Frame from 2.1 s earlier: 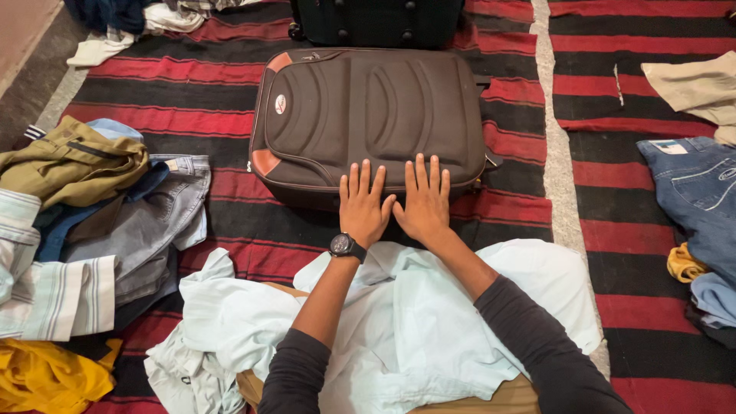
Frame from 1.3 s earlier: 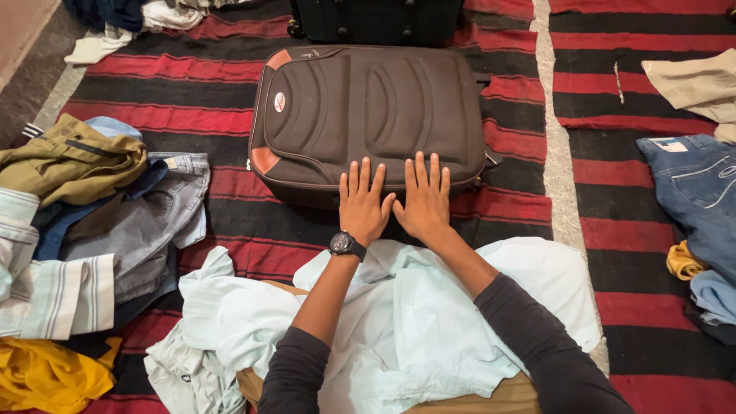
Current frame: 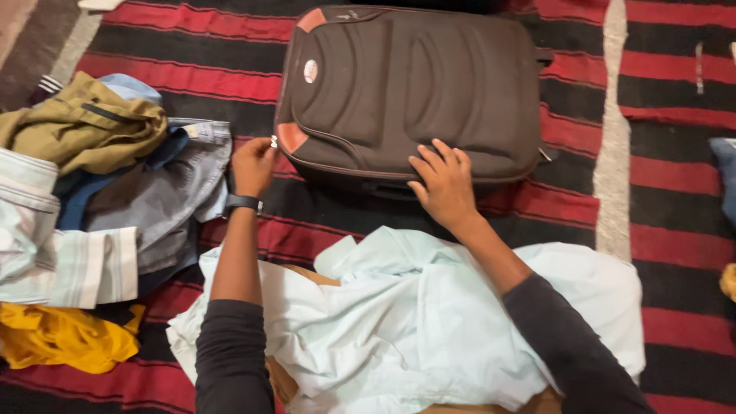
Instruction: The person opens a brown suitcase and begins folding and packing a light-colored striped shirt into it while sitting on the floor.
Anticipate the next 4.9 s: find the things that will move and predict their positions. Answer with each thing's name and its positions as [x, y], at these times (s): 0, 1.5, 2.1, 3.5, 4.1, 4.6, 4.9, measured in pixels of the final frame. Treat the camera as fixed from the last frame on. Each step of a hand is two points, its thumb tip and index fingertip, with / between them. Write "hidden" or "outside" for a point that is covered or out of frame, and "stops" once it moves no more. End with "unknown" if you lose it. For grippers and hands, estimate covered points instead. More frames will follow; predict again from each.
brown suitcase: [408, 98] [416, 89] [415, 100] [444, 98] [423, 85] [413, 85] [416, 89]
left hand: [274, 149]/[275, 143] [304, 21]/[300, 27] [307, 37]/[298, 35] [483, 193]/[474, 189] [476, 188]/[465, 186] [419, 182]/[416, 153] [367, 180]/[348, 153]
right hand: [411, 186]/[412, 158] [408, 183]/[411, 175] [405, 186]/[408, 178] [560, 101]/[565, 103] [490, 5]/outside [383, 33]/[387, 13] [279, 26]/[285, 9]

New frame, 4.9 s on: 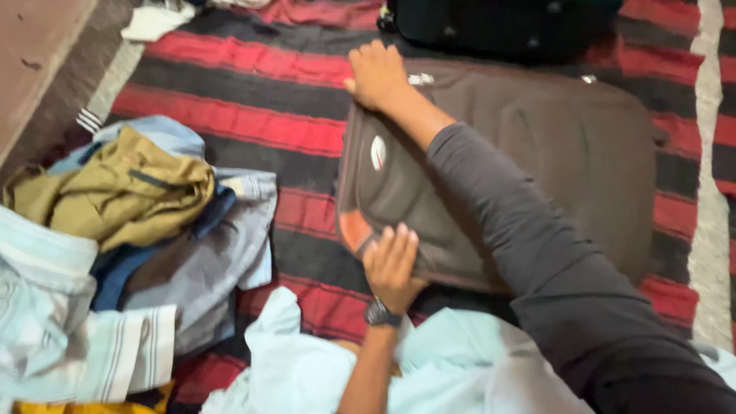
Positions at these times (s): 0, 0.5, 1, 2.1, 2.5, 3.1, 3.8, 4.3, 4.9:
brown suitcase: [500, 173] [469, 167] [479, 176] [488, 178] [480, 183] [489, 183] [495, 193] [500, 192] [483, 194]
left hand: [430, 259]/[412, 231] [438, 261]/[420, 246] [441, 265]/[423, 253] [445, 266]/[427, 251] [423, 264]/[413, 243] [430, 278]/[432, 264] [429, 276]/[427, 253] [429, 276]/[429, 255] [432, 279]/[425, 259]
right hand: [341, 78]/[348, 59] [324, 78]/[326, 73] [330, 125]/[333, 125] [409, 109]/[422, 78] [491, 295]/[476, 245] [510, 279]/[513, 253] [545, 247]/[551, 240] [532, 276]/[534, 263] [569, 155]/[597, 120]

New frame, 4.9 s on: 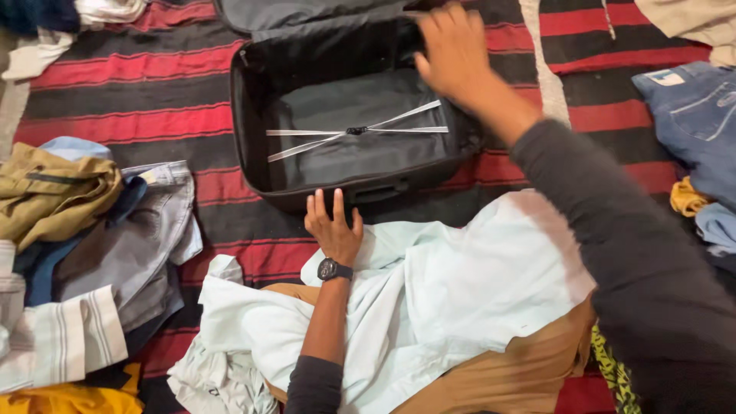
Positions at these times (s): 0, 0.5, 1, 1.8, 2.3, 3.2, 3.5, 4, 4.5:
white and mint striped shirt: [40, 328] [40, 328] [40, 328] [40, 328] [40, 328] [40, 328] outside [130, 285] [230, 276]
left hand: [355, 208]/[338, 188] [333, 209]/[316, 195] [332, 210]/[315, 198] [331, 214]/[312, 195] [331, 213]/[311, 194] [101, 222]/[42, 208] [35, 290]/outside [305, 258]/[299, 265] [393, 260]/[374, 248]
right hand: [415, 58]/[419, 19] [471, 145]/[489, 101] [477, 142]/[490, 103] [463, 142]/[493, 98] [459, 142]/[492, 97] [389, 195]/[381, 173] [396, 191]/[395, 185] [378, 210]/[363, 179] [370, 206]/[361, 209]

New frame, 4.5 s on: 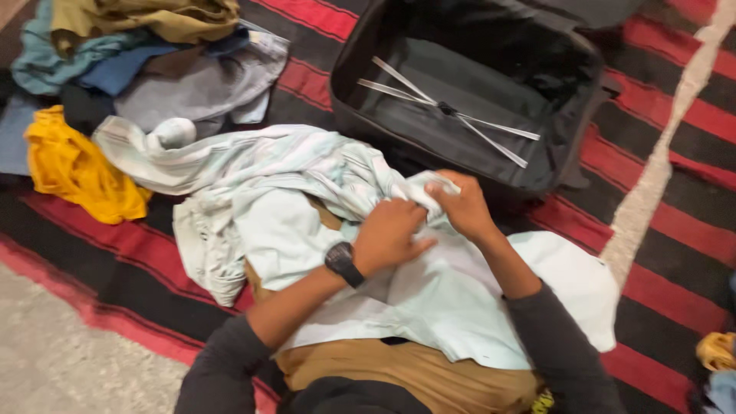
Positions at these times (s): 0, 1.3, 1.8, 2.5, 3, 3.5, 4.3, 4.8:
white and mint striped shirt: [282, 167] [731, 400] [432, 243] [438, 233] [409, 208] [424, 198] [412, 197] [417, 208]
right hand: [437, 182]/[425, 181] [589, 4]/outside [389, 191]/[398, 155] [509, 219]/[513, 205] [459, 168]/[471, 163] [450, 257]/[450, 247] [454, 222]/[442, 214] [464, 223]/[476, 208]

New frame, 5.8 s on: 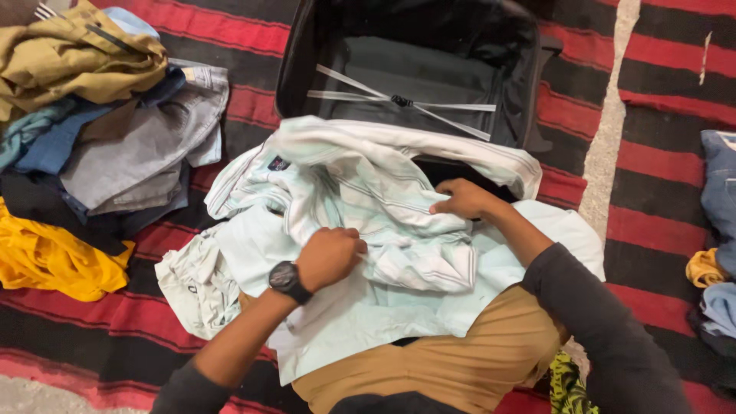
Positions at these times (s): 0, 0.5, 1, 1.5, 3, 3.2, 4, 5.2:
white and mint striped shirt: [374, 201] [385, 182] [395, 174] [384, 161] [380, 166] [371, 164] [373, 171] [424, 209]
left hand: [357, 260]/[359, 255] [357, 105]/[350, 128] [376, 183]/[363, 118] [350, 98]/[365, 98] [282, 73]/[278, 76] unknown
right hand: [431, 211]/[437, 194] [427, 189]/[435, 129] [446, 119]/[428, 123] [465, 125]/[469, 126] [478, 151]/[483, 144] [441, 256]/[456, 230] [397, 258]/[399, 222] [501, 218]/[488, 193]

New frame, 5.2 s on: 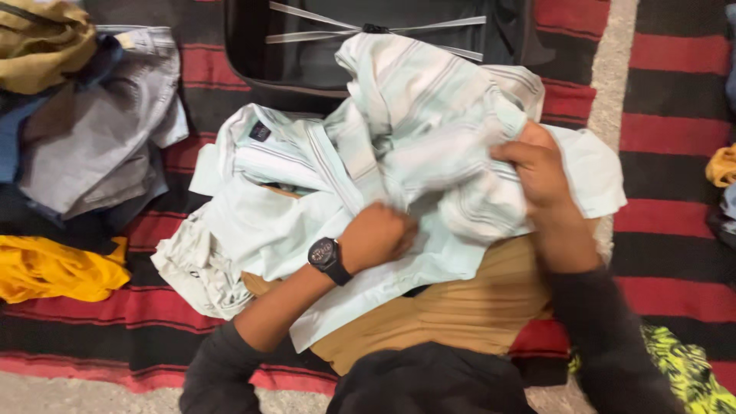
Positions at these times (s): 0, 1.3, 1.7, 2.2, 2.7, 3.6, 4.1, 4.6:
white and mint striped shirt: [408, 144] [438, 161] [389, 127] [365, 134] [370, 130] [384, 126] [383, 130] [380, 143]
left hand: [406, 237]/[399, 231] [415, 140]/[404, 66] [265, 21]/[282, 45] outside outside [360, 125]/[364, 100] [372, 112]/[377, 93] [377, 101]/[377, 105]
right hand: [501, 148]/[484, 116] [407, 87]/[408, 60] [460, 209]/[458, 193] [413, 251]/[388, 208] [425, 89]/[416, 98] [463, 56]/[459, 51] [423, 99]/[414, 88] [415, 130]/[410, 117]

